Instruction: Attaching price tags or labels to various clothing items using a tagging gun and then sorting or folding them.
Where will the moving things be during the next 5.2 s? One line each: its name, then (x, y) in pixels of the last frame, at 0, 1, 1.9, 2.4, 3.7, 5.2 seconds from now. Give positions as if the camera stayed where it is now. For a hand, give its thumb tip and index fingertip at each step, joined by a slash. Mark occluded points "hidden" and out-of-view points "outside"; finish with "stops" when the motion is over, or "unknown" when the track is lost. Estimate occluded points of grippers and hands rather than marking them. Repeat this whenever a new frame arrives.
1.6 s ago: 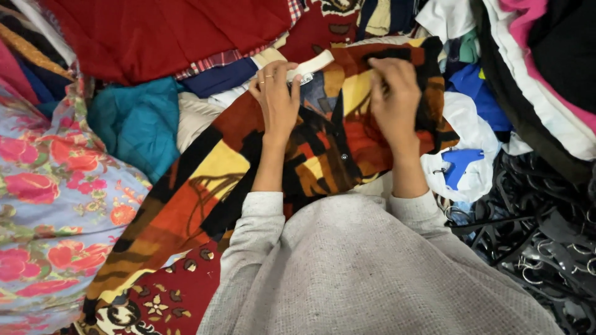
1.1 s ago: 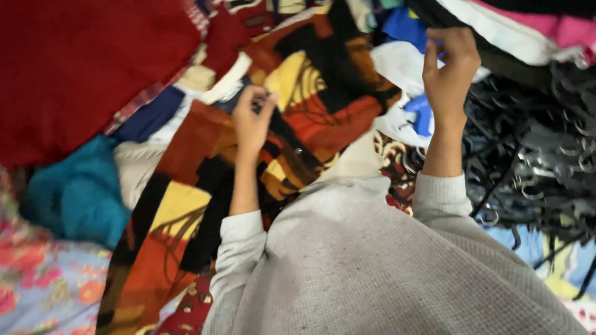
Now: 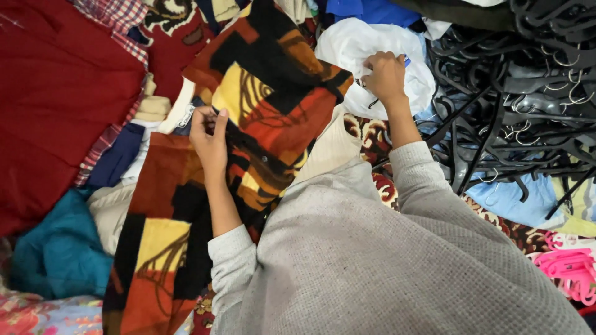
orange, black and yellow patterned cardigan: (244, 149) (242, 149) (230, 169) (230, 169) (221, 177) (224, 171)
black and white striped tag: hidden hidden (202, 112) (207, 115) (171, 143) (172, 143)
left hand: (223, 113)/(219, 116) (220, 113)/(215, 113) (221, 131)/(180, 98) (198, 121)/(190, 103) (142, 144)/(149, 143) (155, 141)/(157, 141)
right hand: (366, 80)/(367, 70) (377, 79)/(378, 63) (218, 122)/(207, 104) (207, 109)/(207, 111) (173, 137)/(172, 135) (260, 62)/(257, 63)

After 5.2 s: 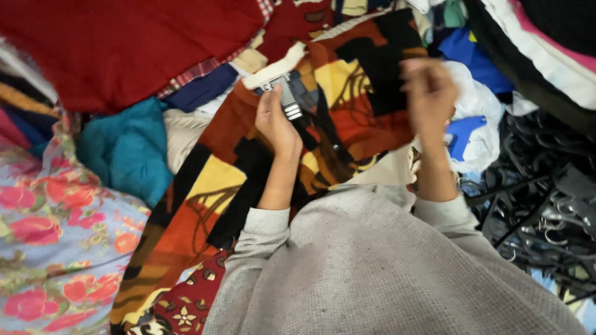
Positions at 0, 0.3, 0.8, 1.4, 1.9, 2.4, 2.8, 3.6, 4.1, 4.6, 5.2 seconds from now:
orange, black and yellow patterned cardigan: (315, 144) (329, 142) (339, 140) (328, 141) (318, 150) (319, 153) (321, 153) (322, 153) (320, 153) (317, 157) (316, 158)
blue tagging gun: (463, 132) (463, 132) (481, 133) (441, 72) (322, 99) (323, 99) (323, 102) (324, 105) (321, 104) (324, 117) (320, 115)
black and white striped tag: (287, 98) (302, 105) (312, 107) (298, 104) (290, 100) (290, 100) (292, 100) (296, 105) (295, 105) (284, 98) (286, 102)
left hand: (276, 88)/(276, 89) (286, 94)/(289, 90) (293, 97)/(297, 91) (283, 95)/(286, 93) (280, 86)/(279, 89) (285, 88)/(281, 87) (286, 92)/(281, 88) (285, 96)/(291, 99) (290, 91)/(289, 94) (271, 88)/(274, 95) (273, 88)/(272, 92)
right hand: (413, 68)/(409, 67) (508, 116)/(519, 109) (477, 142)/(505, 130) (446, 86)/(460, 52) (311, 90)/(315, 86) (311, 92)/(315, 87) (312, 95)/(312, 81) (306, 96)/(309, 102) (303, 92)/(304, 112) (310, 111)/(309, 126) (303, 110)/(306, 122)

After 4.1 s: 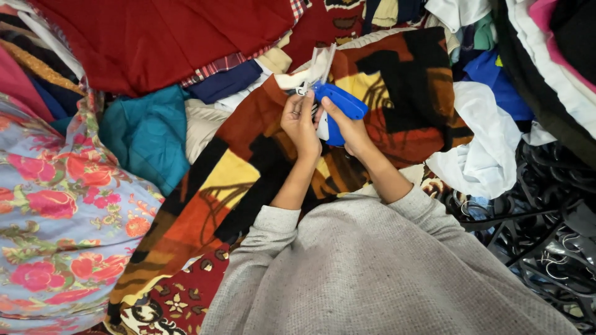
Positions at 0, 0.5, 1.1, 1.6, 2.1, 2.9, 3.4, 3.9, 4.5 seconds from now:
orange, black and yellow patterned cardigan: (331, 156) (326, 160) (325, 162) (325, 162) (323, 161) (323, 158) (329, 153) (337, 145) (343, 154)
blue tagging gun: (338, 108) (340, 121) (336, 119) (332, 119) (336, 127) (341, 108) (467, 94) (505, 143) (513, 155)
black and white striped tag: (312, 106) (302, 98) (303, 103) (303, 107) (297, 101) (301, 96) (303, 97) (320, 100) (348, 16)
left hand: (309, 93)/(308, 95) (291, 87)/(293, 94) (292, 87)/(290, 91) (290, 89)/(286, 89) (289, 87)/(284, 88) (303, 95)/(286, 82) (287, 94)/(284, 84) (300, 97)/(299, 83) (306, 113)/(299, 111)
right hand: (322, 95)/(321, 114) (327, 113)/(323, 128) (320, 112)/(320, 124) (313, 111)/(316, 126) (314, 122)/(317, 130) (319, 116)/(323, 111) (426, 110)/(462, 86) (486, 146)/(515, 150) (488, 98)/(502, 83)

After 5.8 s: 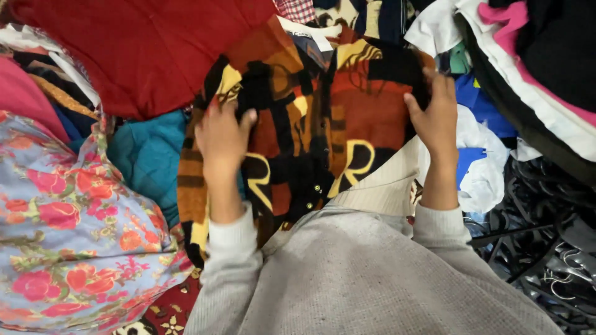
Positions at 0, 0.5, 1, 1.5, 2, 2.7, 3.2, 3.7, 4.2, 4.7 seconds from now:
orange, black and yellow patterned cardigan: (312, 130) (316, 125) (262, 107) (158, 62) outside outside outside (173, 52) stops
lavender floral shirt: (74, 223) (74, 223) (74, 223) (74, 223) (74, 223) (74, 223) (74, 223) (58, 256) (88, 256) (179, 186)
left hand: (251, 113)/(233, 104) (272, 130)/(234, 108) (142, 124)/(122, 74) outside (168, 28)/outside (148, 59)/(136, 53) (129, 128)/(110, 112) (56, 266)/(9, 289) outside (71, 282)/(65, 300)
right hand: (405, 95)/(426, 73) (392, 65)/(417, 49) outside outside outside (224, 22)/(215, 14) (239, 44)/(230, 32) (133, 169)/(151, 174) (147, 141)/(147, 142) (303, 28)/(288, 37)

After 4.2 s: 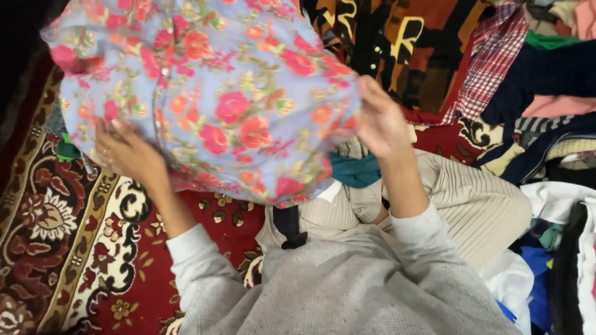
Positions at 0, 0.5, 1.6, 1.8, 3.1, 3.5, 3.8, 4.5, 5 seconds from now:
lavender floral shirt: (205, 98) (307, 125) (475, 181) (555, 162) (418, 172) (411, 172) stops
left hand: (115, 123)/(102, 118) (196, 102)/(173, 106) (441, 90)/(443, 73) (485, 36)/outside (386, 201)/(395, 165) (401, 165)/(401, 161) (409, 167)/(411, 164) (413, 167)/(408, 163) (406, 166)/(407, 165)
right hand: (364, 89)/(363, 90) (499, 135)/(483, 129) outside outside (402, 199)/(424, 174) (413, 169)/(417, 172) (409, 171)/(413, 171) (418, 171)/(418, 168) (409, 168)/(410, 165)

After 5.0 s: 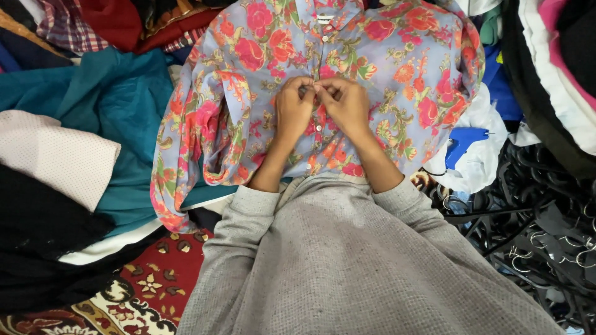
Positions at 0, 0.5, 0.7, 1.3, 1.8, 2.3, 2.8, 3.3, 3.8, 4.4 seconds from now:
lavender floral shirt: (319, 98) (321, 97) (318, 99) (309, 93) (311, 93) (312, 87) (312, 92) stops
blue tagging gun: (463, 142) (463, 142) (463, 142) (463, 142) (463, 142) (463, 142) (463, 142) (464, 151) (478, 149) (405, 121)
black and white striped tag: hidden hidden hidden hidden hidden (464, 150) (434, 135) (395, 128) (398, 125) (361, 102)
left hand: (314, 89)/(314, 87) (318, 88)/(313, 89) (319, 90)/(311, 89) (327, 86)/(324, 80) (330, 85)/(328, 81) (332, 82)/(325, 65) (428, 147)/(437, 112) (408, 130)/(412, 117) (406, 132)/(405, 123) (365, 110)/(369, 107)
right hand: (319, 90)/(318, 85) (324, 127)/(322, 119) (371, 101)/(370, 97) (484, 155)/(483, 149) (457, 150)/(468, 141) (480, 150)/(479, 146) (459, 131)/(466, 124) (469, 155)/(499, 150) (475, 151)/(511, 154) (426, 153)/(424, 122)

